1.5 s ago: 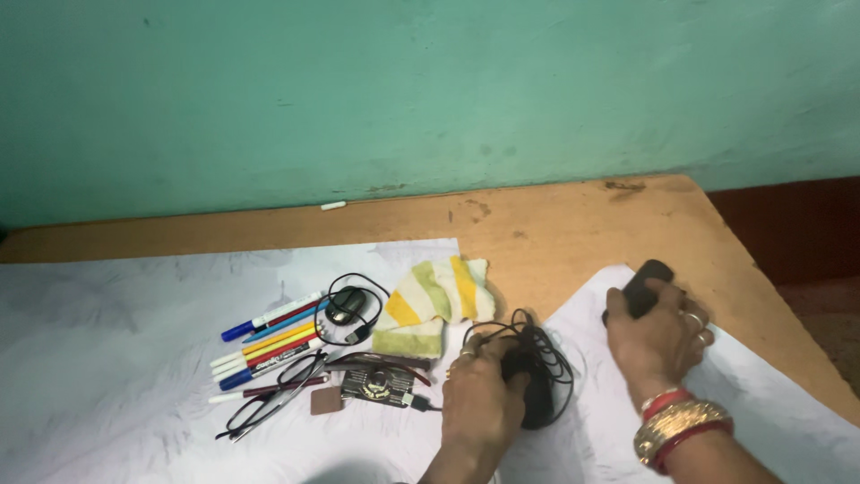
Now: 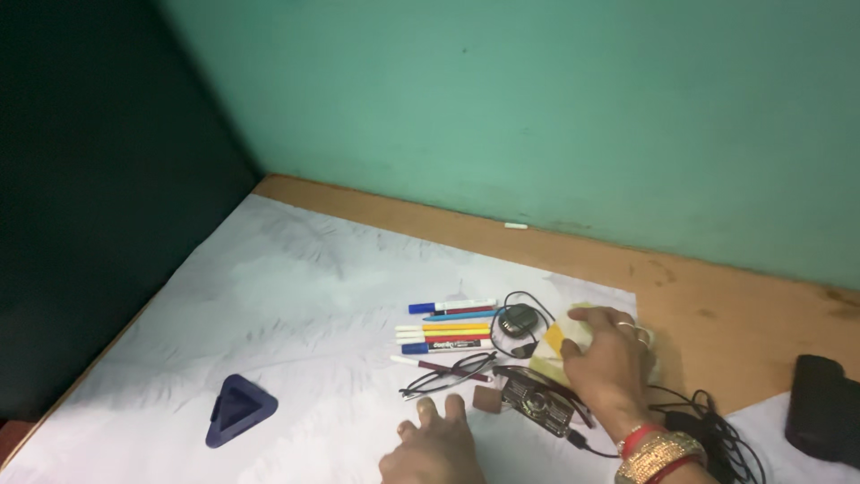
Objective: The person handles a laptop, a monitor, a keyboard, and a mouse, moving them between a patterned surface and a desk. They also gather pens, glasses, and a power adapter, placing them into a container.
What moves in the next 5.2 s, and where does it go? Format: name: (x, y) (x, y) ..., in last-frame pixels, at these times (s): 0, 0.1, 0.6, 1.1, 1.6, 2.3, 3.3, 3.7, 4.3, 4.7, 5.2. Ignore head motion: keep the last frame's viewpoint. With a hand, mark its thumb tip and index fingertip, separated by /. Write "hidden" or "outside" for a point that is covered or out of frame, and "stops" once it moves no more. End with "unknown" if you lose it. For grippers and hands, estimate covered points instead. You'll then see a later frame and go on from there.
yellow and green striped cloth: (580, 343) (581, 342) (615, 338) stops
round jar with red and black lid: (441, 457) (435, 440) (328, 345) (325, 355) stops
bunch of colored pens: (447, 329) (447, 329) (447, 329) (465, 324) (471, 323) (478, 349) (468, 349) (489, 356) (476, 357) (459, 359) (456, 362)
thin black-framed glasses: (449, 375) (449, 375) (449, 375) (449, 375) (465, 348) (566, 331) (573, 343) (573, 343) (573, 343) (576, 343) (487, 331)
brown-framed glasses: (544, 384) (544, 384) (544, 384) (544, 384) (544, 384) (544, 384) (545, 380) (513, 332) (488, 338) (478, 358) (475, 358)
black power adapter with cable: (517, 320) (517, 320) (518, 322) (541, 323) stops
left hand: (473, 467)/(449, 397) (469, 471)/(430, 379) (358, 353)/(330, 314) (432, 316)/(443, 289) (459, 333)/(456, 301) (479, 374)/(454, 331) (465, 369)/(448, 351) (525, 335)/(521, 344) (511, 340)/(515, 355) (497, 356)/(496, 362) (492, 344)/(491, 352)
right hand: (569, 346)/(574, 313) (549, 337)/(551, 309) (507, 335)/(512, 303) (511, 322)/(524, 304) (477, 361)/(472, 326) (580, 352)/(590, 343) (557, 391)/(566, 378) (525, 364)/(527, 356) (552, 353)/(554, 348) (574, 372)/(584, 348) (502, 356)/(501, 340)

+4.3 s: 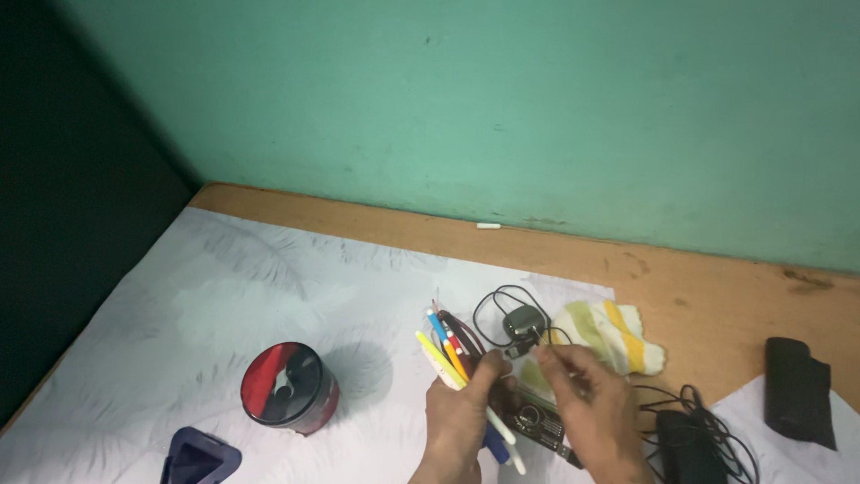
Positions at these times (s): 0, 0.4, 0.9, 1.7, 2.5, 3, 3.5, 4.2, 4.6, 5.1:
yellow and green striped cloth: (602, 339) (602, 339) (602, 339) (602, 339) (602, 339) (602, 339) (594, 344) (565, 357) stops
bunch of colored pens: (460, 372) (441, 375) (437, 378) (407, 356) (400, 352) (408, 371) (369, 398) (373, 447) (353, 471) (394, 462)
thin black-framed glasses: (559, 350) (564, 350) (473, 351) (439, 333) (436, 321) (426, 333) (384, 353) (397, 414) (384, 440) (434, 434)
brown-framed glasses: (470, 350) (461, 371) (457, 371) (422, 344) (406, 337) (405, 353) (369, 377) (379, 412) (365, 430) (403, 419)
black power adapter with cable: (524, 323) (524, 323) (524, 323) (524, 314) (477, 322) (456, 359) (420, 378) (433, 426) (427, 451) (465, 457)
left hand: (499, 358)/(503, 370) (485, 374)/(483, 379) (478, 361)/(476, 368) (443, 336)/(442, 339) (428, 324)/(446, 329) (420, 334)/(453, 321) (378, 357)/(395, 346) (393, 411)/(422, 401) (380, 436)/(412, 413) (434, 446)/(465, 421)
right hand: (541, 364)/(541, 357) (563, 378)/(570, 351) (489, 372)/(486, 354) (478, 335)/(476, 323) (453, 329)/(463, 298) (466, 356)/(456, 344) (570, 361)/(569, 341) (493, 421)/(483, 347) (466, 386)/(461, 370) (480, 349)/(464, 360)

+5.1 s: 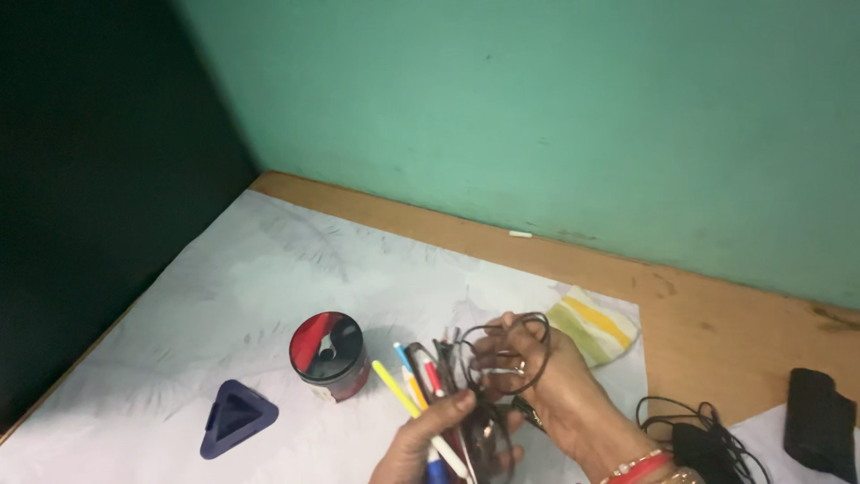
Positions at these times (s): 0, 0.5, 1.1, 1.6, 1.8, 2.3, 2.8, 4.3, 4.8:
yellow and green striped cloth: (591, 331) (591, 331) (591, 331) (582, 326) (559, 329) (457, 303) stops
round jar with red and black lid: (329, 354) (329, 354) (329, 354) (329, 354) (329, 354) (329, 354) (329, 354) (329, 354) (304, 337)
bunch of colored pens: (423, 410) (401, 398) (388, 426) (382, 426) (373, 433) (268, 478) outside (17, 389) (2, 399)
thin black-framed glasses: (466, 376) (442, 365) (412, 385) (407, 384) (401, 391) (311, 420) (117, 444) (59, 381) (56, 388)
brown-framed glasses: (433, 379) (401, 369) (393, 401) (397, 408) (393, 419) (295, 456) (40, 468) (8, 388) outside
black power adapter with cable: (484, 428) (466, 401) (447, 408) (449, 423) (445, 433) (366, 465) outside hidden hidden
dark blue triangular holder: (236, 417) (236, 417) (236, 417) (236, 417) (236, 417) (236, 417) (258, 405) (128, 366) (128, 366)
left hand: (463, 394)/(490, 383) (444, 373)/(457, 353) (404, 383)/(425, 378) (415, 388)/(427, 386) (411, 396)/(423, 390) (320, 436)/(344, 423) (117, 452)/(141, 449) (87, 387)/outside (63, 395)/outside
right hand: (511, 318)/(494, 330) (482, 344)/(480, 344) (464, 412)/(456, 399) (549, 348)/(558, 341) (543, 339)/(558, 330) (394, 350)/(393, 320) (198, 413)/(189, 383) (161, 334)/(159, 293) (268, 369)/(296, 292)

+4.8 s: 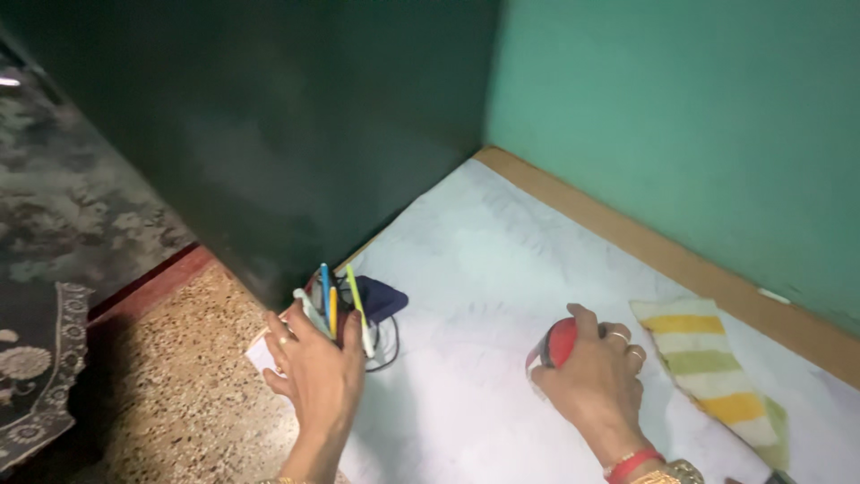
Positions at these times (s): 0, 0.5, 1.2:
round jar with red and black lid: (567, 352) (414, 348) (455, 378)
bunch of colored pens: (331, 307) (328, 323) (379, 359)
brown-framed glasses: (327, 298) (317, 311) (391, 355)
left hand: (356, 317)/(292, 302) (350, 331)/(340, 323) (575, 406)/(565, 370)
right hand: (534, 373)/(575, 305) (396, 377)/(423, 295) (593, 440)/(621, 364)

